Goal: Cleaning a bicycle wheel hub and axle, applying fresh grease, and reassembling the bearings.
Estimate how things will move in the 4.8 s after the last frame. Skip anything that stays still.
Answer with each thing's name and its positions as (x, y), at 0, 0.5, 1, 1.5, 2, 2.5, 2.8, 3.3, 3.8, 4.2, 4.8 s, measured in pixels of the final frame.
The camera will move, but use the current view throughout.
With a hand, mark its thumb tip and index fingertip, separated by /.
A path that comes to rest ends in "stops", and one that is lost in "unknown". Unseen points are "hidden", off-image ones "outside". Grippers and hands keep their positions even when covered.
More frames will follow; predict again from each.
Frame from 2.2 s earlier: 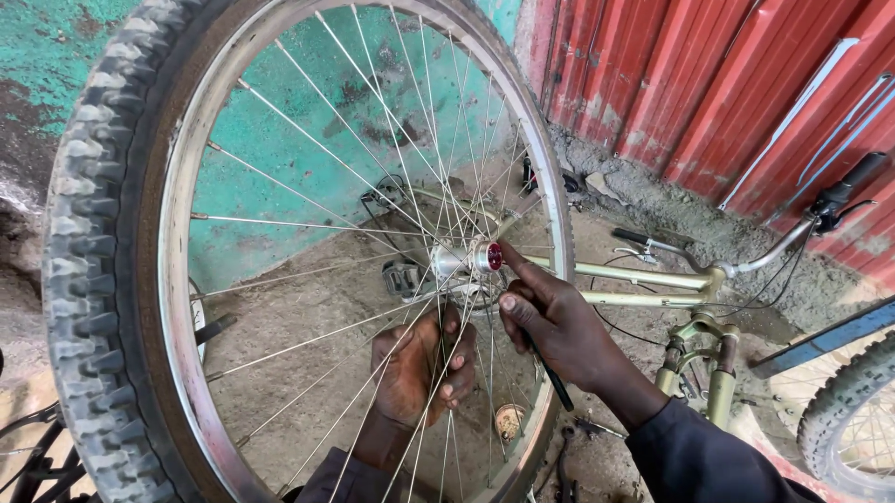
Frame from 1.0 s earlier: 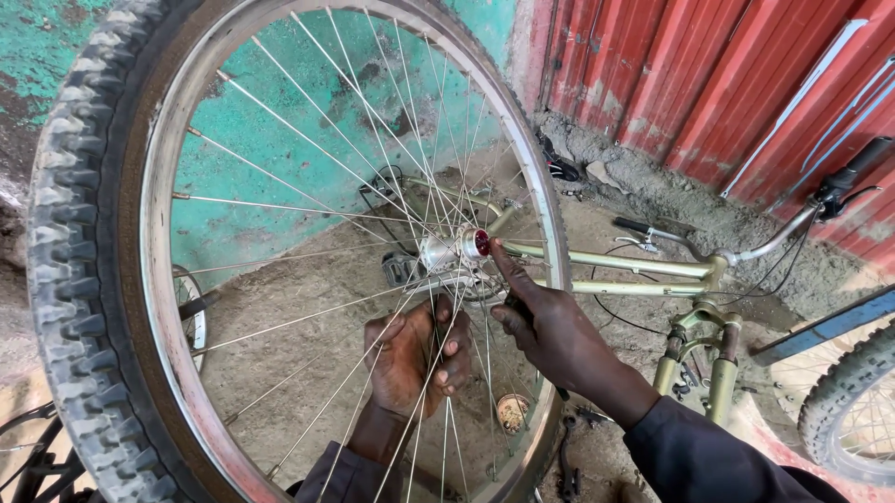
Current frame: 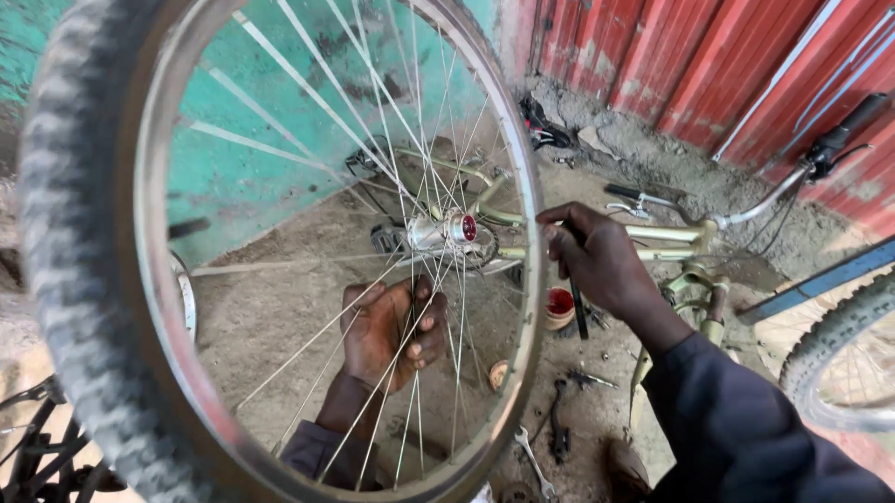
bicycle wheel with knobby tire and greased hub: (420, 232) (482, 318) (464, 353) (434, 343) (423, 300) (436, 267) (433, 267) (431, 268) (410, 262) stops
dark axle rod with cone: (576, 300) (632, 260) hidden hidden hidden hidden hidden hidden (480, 318) (322, 372) (295, 462)
left hand: (375, 284)/(421, 289) (449, 346)/(452, 363) (424, 358)/(432, 367) (383, 283)/(387, 271) (373, 241)/(341, 193) (408, 257)/(362, 215) (411, 270)/(374, 228) (432, 282)/(404, 251) (486, 317)/(488, 312) (336, 369)/(330, 367) (325, 439)/(324, 440)
right hand: (557, 230)/(542, 222) (696, 179)/(677, 159) (583, 272)/(603, 168) (553, 279)/(543, 225) (537, 252)/(556, 213) (566, 232)/(589, 191) (564, 227)/(593, 195) (584, 235)/(604, 217) (481, 293)/(478, 264) (483, 356)/(472, 354) (390, 424)/(394, 420)

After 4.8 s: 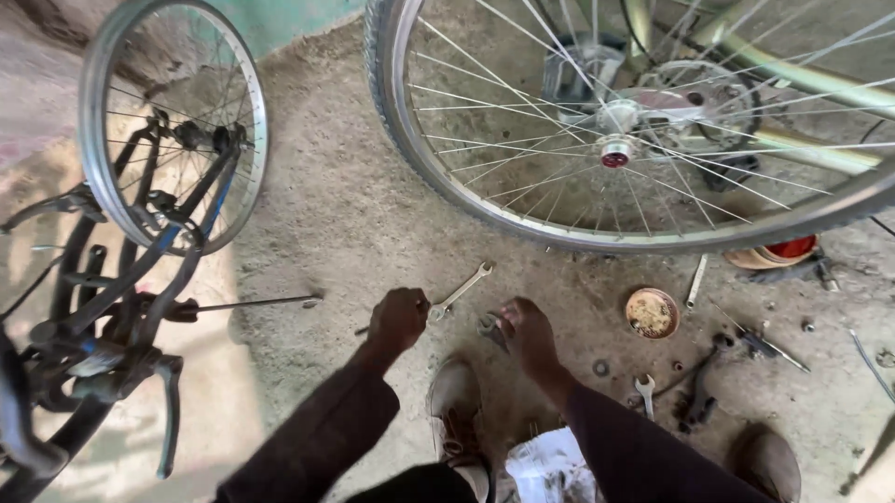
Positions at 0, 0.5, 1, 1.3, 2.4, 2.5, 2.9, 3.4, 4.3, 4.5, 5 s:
dark axle rod with cone: (392, 320) (394, 334) (404, 328) (405, 327) (464, 326) (473, 322) (437, 235) (562, 397) (610, 301) (620, 326) (701, 365)
stained white rag: (550, 468) (550, 468) (550, 468) (550, 468) (550, 468) (550, 468) (550, 468) (550, 468) (615, 436) (746, 353) (766, 485)
small silver open-ended wrench: (461, 291) (450, 277) (463, 271) stops
left hand: (425, 307)/(424, 307) (419, 319)/(418, 316) (432, 318)/(431, 314) (430, 322)/(426, 316) (482, 315)/(483, 316) (494, 315)/(496, 315) (496, 233)/(502, 208) (661, 383)/(669, 350) (671, 301)/(644, 329) (719, 305)/(696, 308) (804, 273)/(785, 325)
right hand: (500, 320)/(505, 315) (478, 276)/(483, 269) (481, 309)/(485, 308) (531, 337)/(533, 329) (487, 329)/(483, 304) (502, 330)/(501, 315) (578, 384)/(579, 385) (587, 409)/(589, 398) (637, 408)/(629, 404) (833, 355)/(765, 333) (864, 349)/(810, 289)

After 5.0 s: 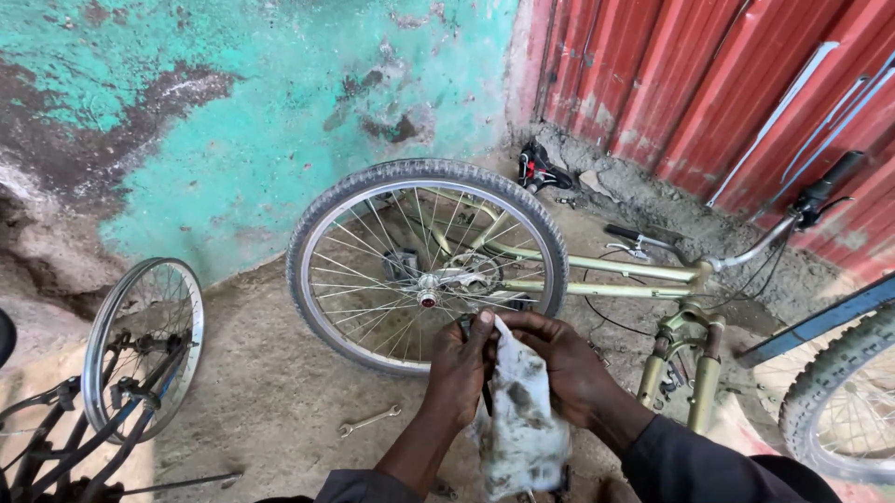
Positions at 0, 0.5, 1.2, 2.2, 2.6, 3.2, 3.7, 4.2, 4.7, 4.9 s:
bicycle wheel with knobby tire and greased hub: (427, 282) (427, 282) (427, 282) (427, 282) (427, 282) (427, 282) (427, 282) (427, 282) (444, 297) (444, 301)
dark axle rod with cone: (477, 366) (482, 360) (489, 386) (422, 388) (463, 382) (453, 380) (483, 357) (353, 379) (357, 346) (377, 341)
stained white rag: (520, 412) (529, 401) (530, 398) (520, 470) hidden hidden hidden hidden hidden hidden
left hand: (488, 317)/(497, 340) (497, 327)/(507, 351) (494, 343)/(498, 348) (449, 356)/(451, 367) (503, 363)/(496, 369) (493, 350)/(491, 358) (532, 356)/(521, 346) (385, 358)/(377, 360) (376, 335)/(381, 306) (392, 351)/(384, 342)
right hand: (513, 336)/(493, 322) (512, 346)/(515, 348) (522, 345)/(514, 341) (517, 432)/(508, 426) (498, 390)/(498, 367) (508, 355)/(505, 351) (524, 303)/(513, 307) (513, 312)/(514, 316) (463, 320)/(463, 310) (460, 316)/(461, 314)

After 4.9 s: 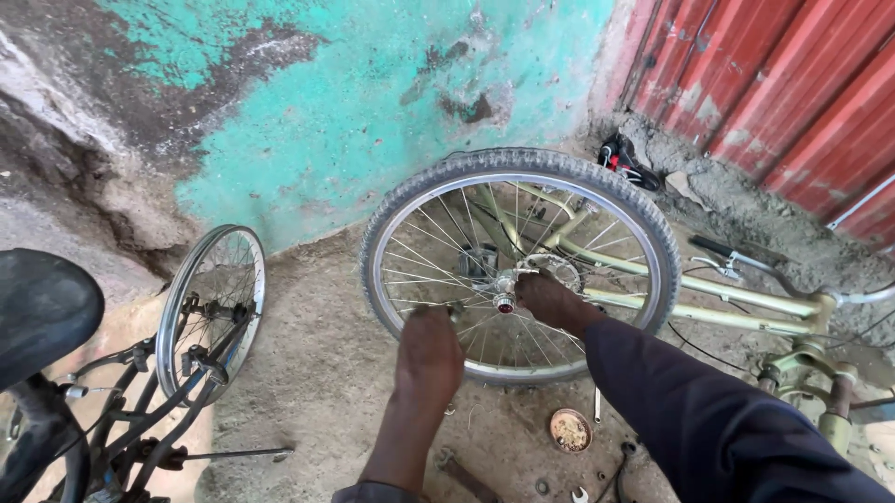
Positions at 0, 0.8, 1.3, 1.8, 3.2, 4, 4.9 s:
bicycle wheel with knobby tire and greased hub: (506, 284) (551, 318) (539, 290) (560, 269) (534, 268) (527, 277) (521, 264)
dark axle rod with cone: (436, 321) (533, 391) (514, 372) (514, 355) (508, 347) (496, 345) (477, 292)
left hand: (452, 335)/(444, 323) (533, 344)/(556, 355) (529, 328)/(533, 345) (541, 320)/(550, 307) (534, 320)/(553, 342) (520, 318)/(537, 321) (502, 275)/(507, 317)
right hand: (521, 302)/(523, 300) (572, 300)/(578, 305) (600, 284)/(607, 279) (635, 265)/(646, 266) (564, 315)/(562, 299) (565, 333)/(557, 293) (579, 321)/(567, 273)

